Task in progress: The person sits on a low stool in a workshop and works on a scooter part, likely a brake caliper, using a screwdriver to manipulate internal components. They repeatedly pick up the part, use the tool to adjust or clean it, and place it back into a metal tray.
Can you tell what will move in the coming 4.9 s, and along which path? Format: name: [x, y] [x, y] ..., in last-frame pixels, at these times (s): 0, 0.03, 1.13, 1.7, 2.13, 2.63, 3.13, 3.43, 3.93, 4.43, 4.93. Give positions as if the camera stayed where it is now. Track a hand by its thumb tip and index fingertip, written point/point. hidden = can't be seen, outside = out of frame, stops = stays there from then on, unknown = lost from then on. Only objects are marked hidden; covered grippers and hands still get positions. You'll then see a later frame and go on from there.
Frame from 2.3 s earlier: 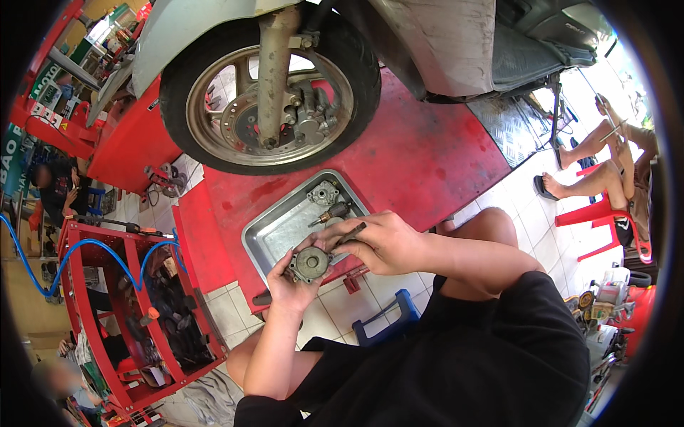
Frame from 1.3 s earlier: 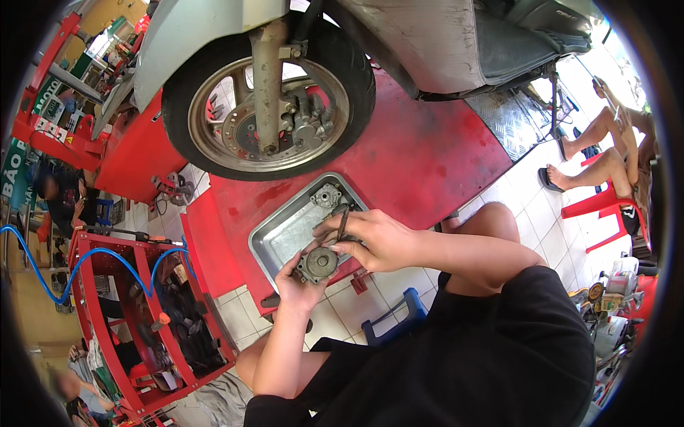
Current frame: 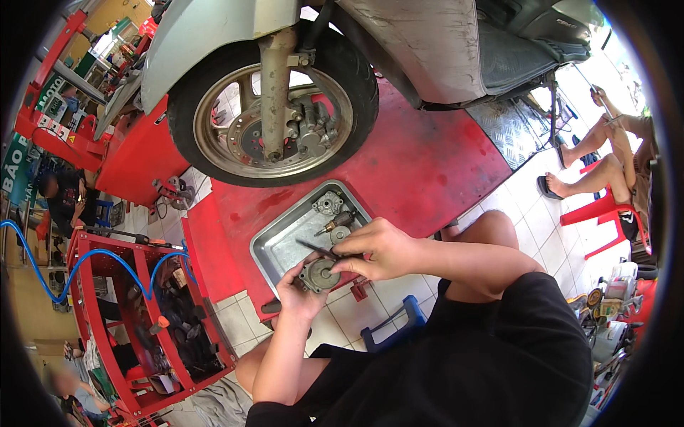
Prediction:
grey cylindrical starter motor: [320, 274] [320, 275] [223, 267] [233, 270] [266, 263] [312, 268] [324, 270] stops
long dark screwdriver shaft: [324, 252] [328, 256] [296, 274] [298, 265] [319, 227] [318, 249] [331, 250] [330, 246] stops
left hand: [297, 263]/[321, 250] [296, 264]/[319, 249] [214, 274]/[216, 254] [217, 277]/[220, 254] [244, 269]/[250, 248] [296, 259]/[301, 233] [308, 263]/[309, 233] [304, 260]/[307, 234] stops
right hand: [341, 269]/[337, 254] [341, 269]/[338, 254] [309, 277]/[301, 272] [307, 274]/[304, 264] [317, 240]/[313, 230] [316, 265]/[307, 255] [329, 266]/[325, 257] [325, 267]/[318, 251] [325, 266]/[321, 250] stops

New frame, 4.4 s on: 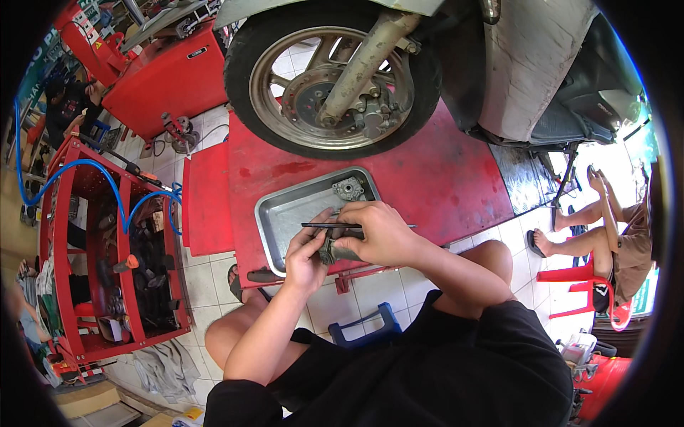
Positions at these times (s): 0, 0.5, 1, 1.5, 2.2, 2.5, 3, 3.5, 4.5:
long dark screwdriver shaft: [355, 225] [355, 226] [357, 226] [355, 228] [375, 192] [382, 216] [382, 220] [372, 238] [377, 212]
left hand: [323, 233]/[329, 210] [321, 232]/[328, 210] [321, 233]/[328, 211] [324, 235]/[332, 212] [316, 231]/[328, 225] [317, 230]/[331, 223] [314, 227]/[326, 220] [307, 226]/[323, 211] [320, 229]/[335, 213]
right hand: [344, 245]/[342, 229] [342, 244]/[346, 230] [340, 247]/[344, 228] [339, 248]/[335, 230] [370, 201]/[368, 192] [369, 222]/[364, 220] [369, 226]/[363, 221] [362, 243]/[352, 233] [369, 222]/[361, 210]

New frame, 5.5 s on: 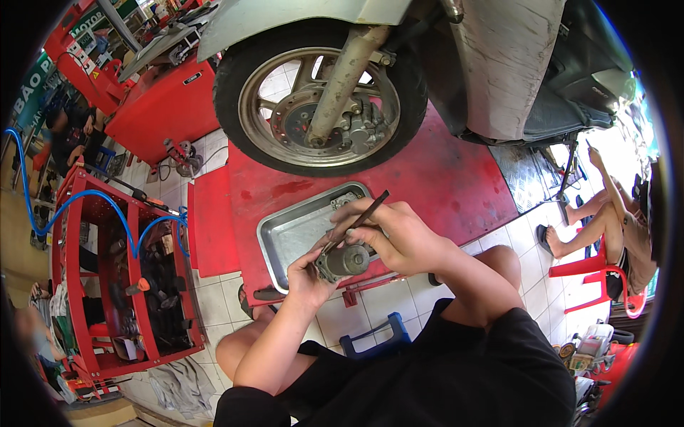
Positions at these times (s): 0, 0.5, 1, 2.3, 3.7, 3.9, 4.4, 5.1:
grey cylindrical starter motor: [343, 260] [341, 260] [340, 256] [353, 295] [330, 256] [337, 255] [337, 260] [345, 267]
long dark screwdriver shaft: [357, 223] [357, 228] [362, 222] [353, 324] [350, 246] [360, 241] [370, 240] [377, 244]
left hand: [316, 252]/[334, 232] [316, 250]/[334, 232] [313, 248]/[331, 232] [327, 283]/[345, 269] [307, 245]/[322, 230] [313, 244]/[328, 230] [313, 246]/[326, 234] [321, 253]/[336, 240]
right hand: [351, 235]/[342, 218] [357, 238]/[345, 222] [351, 234]/[341, 222] [359, 348]/[343, 344] [373, 248]/[365, 244] [386, 246]/[380, 242] [384, 239]/[378, 227] [372, 251]/[370, 236]

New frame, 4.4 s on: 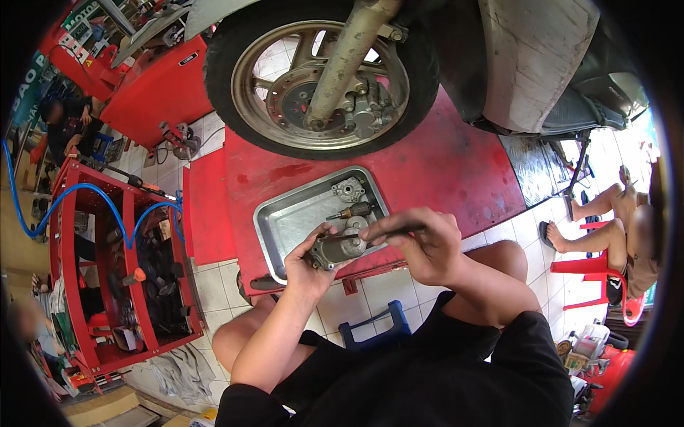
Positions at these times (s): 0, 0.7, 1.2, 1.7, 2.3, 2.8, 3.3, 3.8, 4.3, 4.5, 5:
grey cylindrical starter motor: [338, 250] [346, 257] [344, 259] [343, 261] [341, 262] [338, 264] [343, 261] [335, 253] [349, 254] [346, 268] [276, 238]
long dark screwdriver shaft: [374, 237] [381, 240] [382, 233] [384, 247] [384, 244] [381, 246] [397, 222] [369, 261] [370, 268] [372, 284] [329, 230]
left hand: [312, 236]/[326, 223] [320, 243]/[337, 229] [318, 245]/[336, 232] [317, 246]/[334, 234] [316, 247]/[330, 234] [314, 249]/[327, 235] [313, 247]/[327, 230] [304, 242]/[320, 221] [307, 234]/[347, 222] [315, 234]/[355, 220] [237, 226]/[277, 218]
right hand: [390, 236]/[383, 224] [375, 246]/[374, 231] [361, 249]/[363, 234] [358, 252]/[358, 238] [357, 257]/[354, 250] [351, 260]/[348, 250] [367, 233]/[362, 230] [349, 284]/[345, 230] [352, 278]/[353, 236] [349, 293]/[345, 253] [333, 253]/[335, 225]

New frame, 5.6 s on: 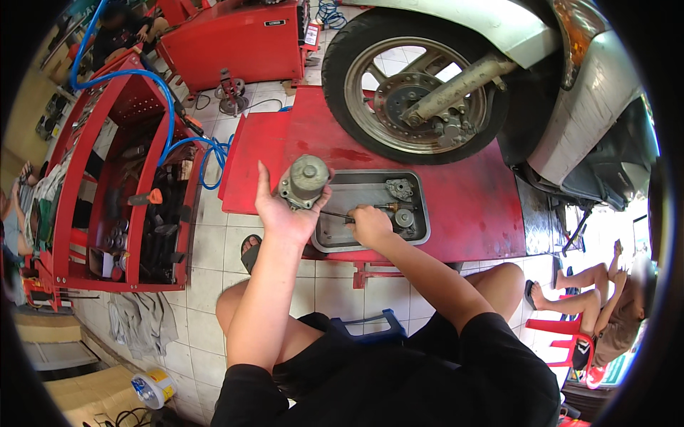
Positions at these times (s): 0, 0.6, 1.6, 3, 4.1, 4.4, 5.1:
grey cylindrical starter motor: [305, 181] [330, 192] [385, 223] [376, 220] [372, 219] [376, 225] [376, 229]
long dark screwdriver shaft: [348, 217] [391, 223] [404, 255] [452, 203] [443, 216] [433, 215] [438, 212]
left hand: [260, 162]/[303, 157] [299, 173]/[332, 169] [356, 201]/[378, 202] [356, 201]/[383, 199] [353, 204]/[370, 204] [358, 209]/[378, 204] [359, 210]/[377, 207]
right hand: [351, 228]/[352, 221] [396, 229]/[393, 221] [392, 255]/[390, 249] [449, 215]/[439, 210] [432, 222]/[427, 215] [423, 225]/[424, 214] [419, 224]/[422, 211]

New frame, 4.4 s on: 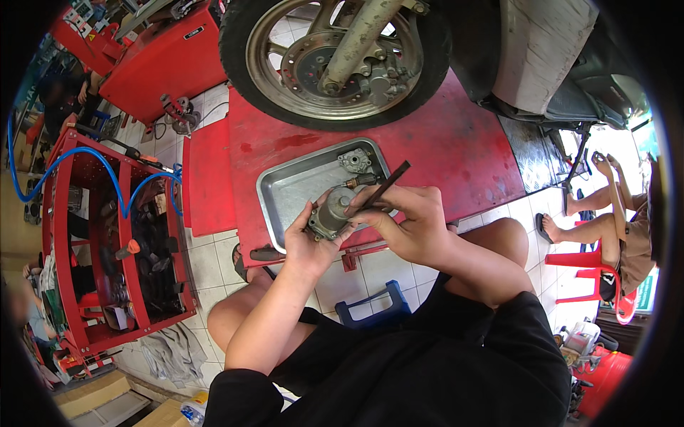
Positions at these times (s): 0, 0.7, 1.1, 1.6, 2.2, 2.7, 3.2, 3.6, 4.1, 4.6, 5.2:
long dark screwdriver shaft: [372, 200] [372, 198] [374, 209] [369, 211] [293, 176] [296, 186] [337, 176] [358, 159] [382, 204] [370, 219] [375, 215]
right hand: [364, 214]/[359, 202] [351, 219]/[350, 203] [358, 226]/[350, 211] [357, 225]/[357, 208] [335, 217]/[348, 157] [300, 187]/[301, 179] [304, 184]/[300, 181] [372, 150]/[360, 140] [376, 213]/[366, 216] [369, 222]/[357, 220] [369, 222]/[358, 219]

